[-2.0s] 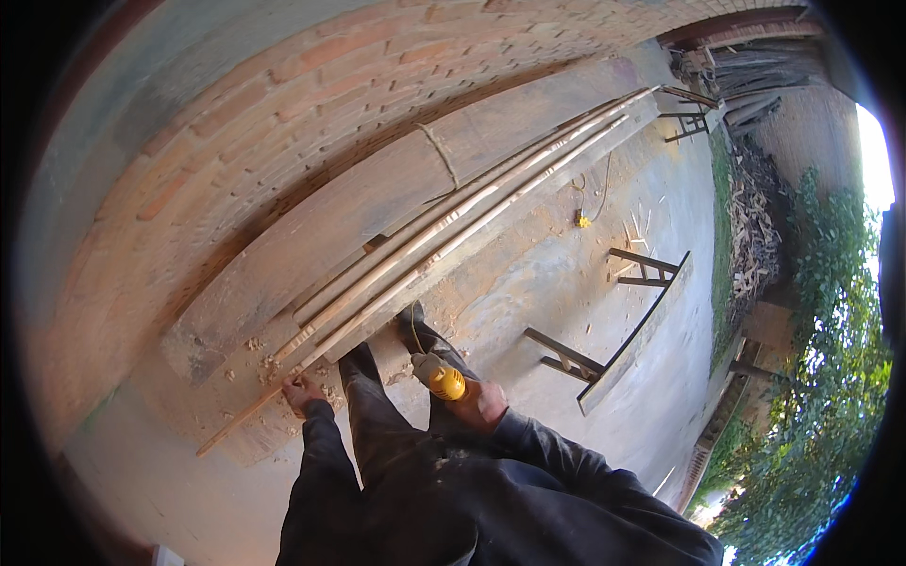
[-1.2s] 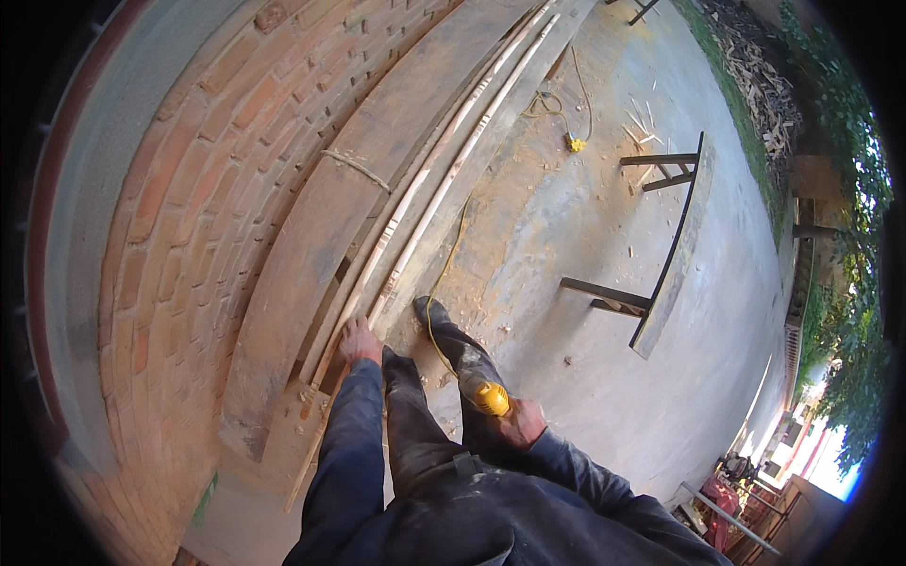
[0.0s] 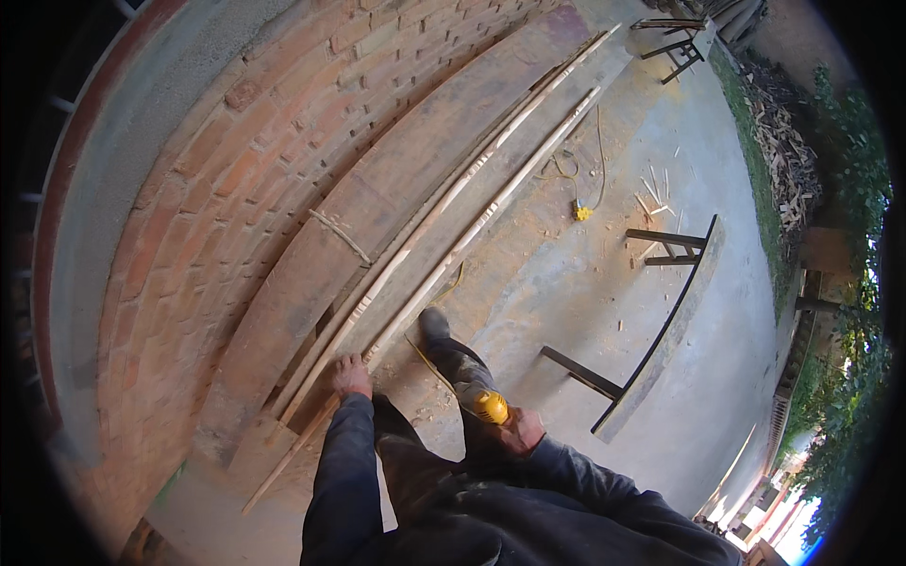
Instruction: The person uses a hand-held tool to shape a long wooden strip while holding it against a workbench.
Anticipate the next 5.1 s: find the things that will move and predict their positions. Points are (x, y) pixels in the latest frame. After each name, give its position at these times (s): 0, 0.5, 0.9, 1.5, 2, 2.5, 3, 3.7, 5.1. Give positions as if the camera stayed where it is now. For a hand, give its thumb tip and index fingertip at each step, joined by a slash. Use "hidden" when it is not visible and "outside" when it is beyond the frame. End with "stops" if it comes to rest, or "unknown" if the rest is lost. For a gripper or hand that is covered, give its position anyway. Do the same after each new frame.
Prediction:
yellow and grey electric drill: (487, 403) (515, 389) (508, 378) (520, 365) (498, 330) (533, 270) (532, 266) (526, 264) (515, 270)
long thin wooden strip: (422, 294) (423, 286) (420, 269) (387, 262) (404, 242) (427, 209) (431, 203) (416, 215) (396, 239)
left hand: (366, 370)/(356, 359) (371, 360)/(366, 342) (369, 352)/(364, 330) (340, 322)/(343, 294) (355, 302)/(360, 272) (368, 275)/(372, 249) (373, 268)/(375, 248) (374, 263)/(375, 246) (363, 284)/(364, 262)
right hand: (489, 426)/(491, 416) (517, 411)/(521, 401) (516, 400)/(516, 390) (522, 390)/(524, 377) (516, 350)/(503, 332) (544, 285)/(541, 275) (539, 280)/(538, 273) (534, 278)/(539, 276) (526, 286)/(536, 280)

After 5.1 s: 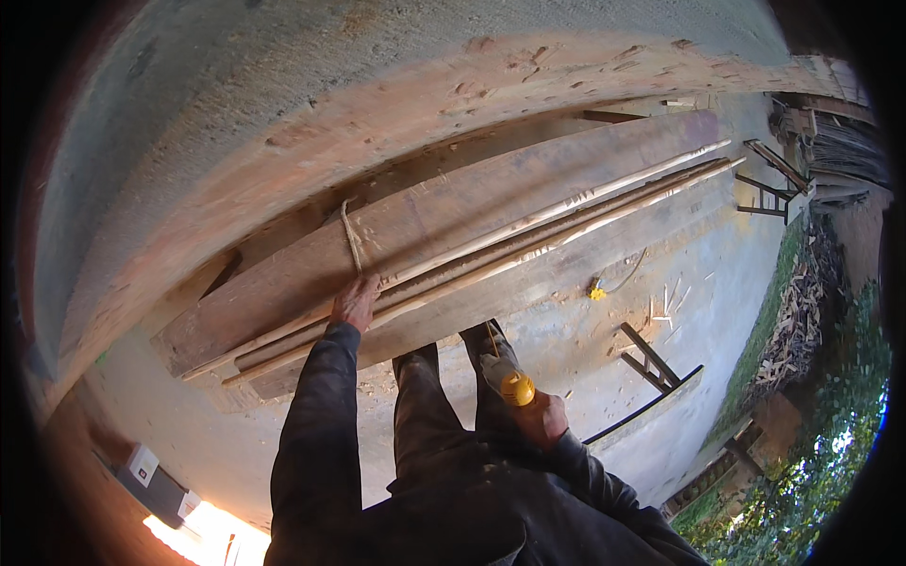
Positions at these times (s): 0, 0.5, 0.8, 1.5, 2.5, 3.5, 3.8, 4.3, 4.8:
yellow and grey electric drill: (508, 379) (504, 386) (506, 394) (490, 399) (517, 401) (503, 414) (498, 413) (491, 411) (501, 414)
long thin wooden strip: (418, 269) (445, 284) (465, 319) (454, 329) (454, 317) (423, 320) (423, 322) (423, 319) (462, 299)
left hand: (366, 298)/(376, 277) (390, 317)/(396, 300) (401, 350)/(408, 335) (411, 353)/(415, 339) (402, 344)/(395, 347) (401, 318)/(399, 322) (394, 342)/(394, 336) (371, 330)/(371, 329) (422, 317)/(407, 314)
right hand: (508, 403)/(519, 395) (502, 409)/(510, 398) (504, 414)/(512, 406) (492, 425)/(501, 410) (523, 426)/(530, 402) (516, 443)/(522, 429) (512, 437)/(521, 426) (507, 433)/(514, 421) (513, 440)/(516, 420)

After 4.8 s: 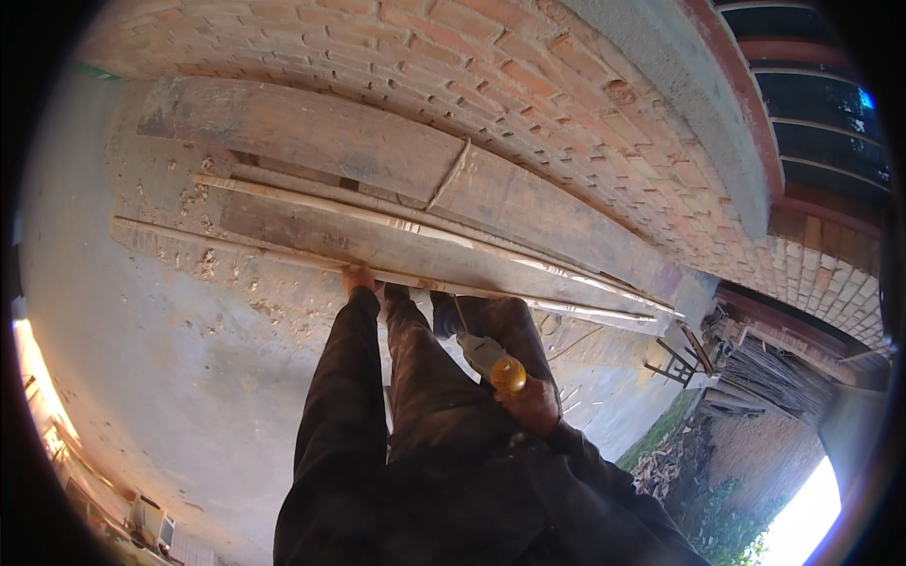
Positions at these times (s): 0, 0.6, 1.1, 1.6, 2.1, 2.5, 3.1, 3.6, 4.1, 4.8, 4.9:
yellow and grey electric drill: (494, 364) (476, 343) (472, 340) (467, 343) (475, 341) (478, 336) stops
long thin wooden strip: (423, 282) (395, 284) (400, 292) (405, 293) (411, 287) (410, 287) (409, 288) (414, 281) (416, 280) (424, 280) (426, 280)
left hand: (378, 276)/(363, 266) (343, 267)/(329, 263) (335, 275)/(327, 279) (337, 274)/(338, 273) (338, 268)/(337, 265) (334, 264)/(334, 264) (334, 262)/(328, 267) (344, 254)/(338, 256) (383, 280)/(364, 283) (413, 283)/(412, 282) (413, 283)/(413, 281)
right hand: (498, 392)/(504, 375) (482, 373)/(488, 358) (473, 366)/(481, 351) (472, 371)/(478, 357) (478, 367)/(484, 356) (477, 359)/(486, 346) stops

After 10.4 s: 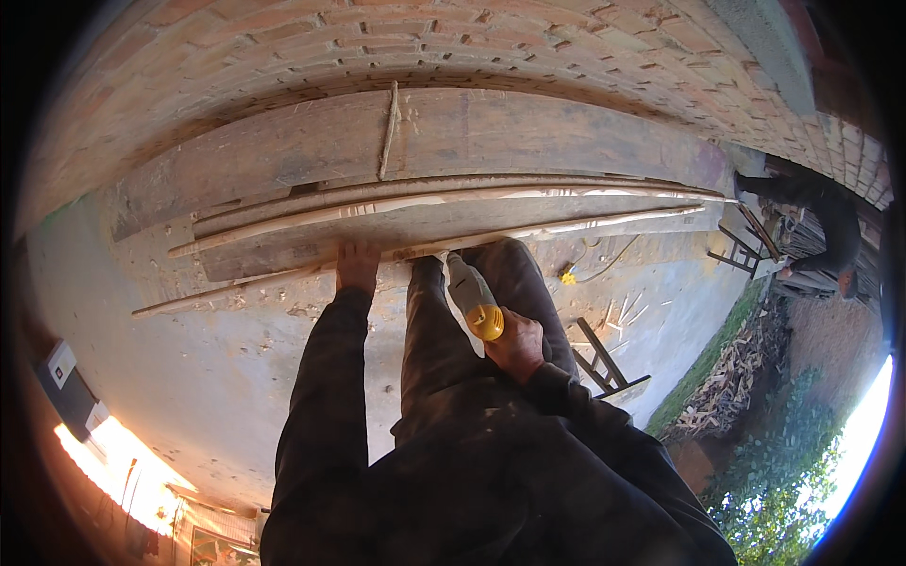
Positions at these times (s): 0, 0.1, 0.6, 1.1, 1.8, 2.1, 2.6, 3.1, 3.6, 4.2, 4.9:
long thin wooden strip: (423, 249) (424, 251) (425, 261) (425, 260) (425, 259) (428, 260) (425, 261) (424, 262) (427, 263) (426, 273) (432, 269)
left hand: (364, 265)/(372, 248) (365, 268)/(372, 250) (371, 279)/(378, 270) (372, 275)/(376, 268) (372, 278)/(384, 258) (372, 280)/(385, 260) (374, 282)/(387, 260) (381, 274)/(381, 266) (383, 280)/(386, 271) (410, 283)/(392, 281) (408, 281)/(388, 286)

